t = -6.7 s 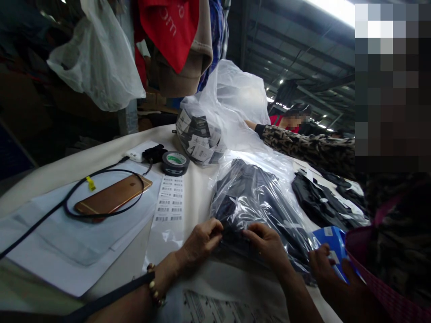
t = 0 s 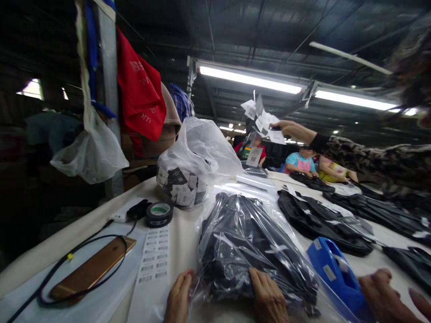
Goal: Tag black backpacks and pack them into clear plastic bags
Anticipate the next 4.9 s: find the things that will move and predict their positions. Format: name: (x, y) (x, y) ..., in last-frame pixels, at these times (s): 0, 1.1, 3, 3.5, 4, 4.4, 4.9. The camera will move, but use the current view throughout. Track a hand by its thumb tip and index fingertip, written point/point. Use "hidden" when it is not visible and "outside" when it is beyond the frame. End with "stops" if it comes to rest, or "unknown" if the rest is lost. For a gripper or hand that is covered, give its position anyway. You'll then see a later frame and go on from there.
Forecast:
black backpack in clear plastic bag: (248, 247) hidden (256, 271) (248, 253) stops
strip of barcode labels: (154, 265) (154, 265) (154, 265) (154, 265) (159, 261) (156, 245) (158, 243)

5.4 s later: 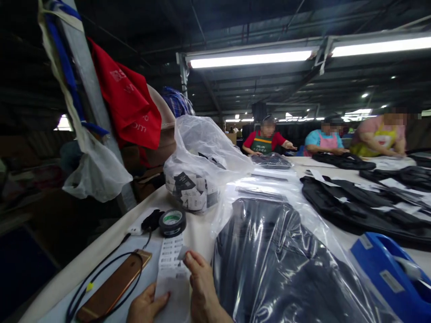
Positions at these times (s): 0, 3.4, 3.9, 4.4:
strip of barcode labels: hidden (169, 293) (171, 280) (170, 281)

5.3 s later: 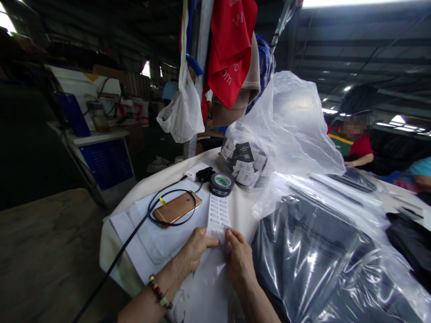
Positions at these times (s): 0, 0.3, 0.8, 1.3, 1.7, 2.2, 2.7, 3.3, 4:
strip of barcode labels: (217, 229) (217, 225) (212, 212) stops
barcode sticker: hidden (233, 230) (274, 281) (343, 308) (347, 227) (347, 241) (341, 242) (337, 244) (331, 243)
left hand: (222, 245)/(225, 234) (224, 244)/(226, 233) (259, 254)/(251, 271) (339, 293)/(318, 299) (348, 225)/(334, 229) (350, 242)/(344, 242) (341, 242)/(338, 244) (334, 243)/(334, 243) (327, 254)/(329, 249)
right hand: (227, 230)/(227, 230) (237, 227)/(235, 225) (281, 293)/(283, 287) outside/(347, 320) (329, 285)/(315, 251) (317, 278)/(308, 261) (319, 273)/(310, 261) (319, 275)/(309, 260) (330, 291)/(312, 260)

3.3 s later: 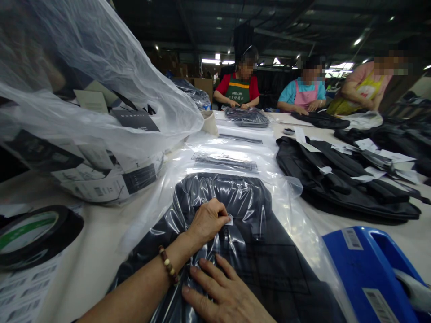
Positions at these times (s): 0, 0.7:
left hand: (227, 218)/(226, 220) (217, 245)/(223, 231)
right hand: (195, 312)/(184, 291) outside/(178, 301)

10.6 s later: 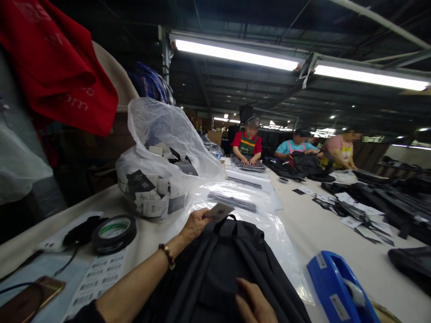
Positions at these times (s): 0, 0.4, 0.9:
black backpack: (229, 274) (221, 270) (223, 261)
paper hang tag: (220, 212) (214, 223) (209, 210)
left hand: (210, 219)/(214, 216) (204, 224)/(208, 223) (211, 216)/(213, 214)

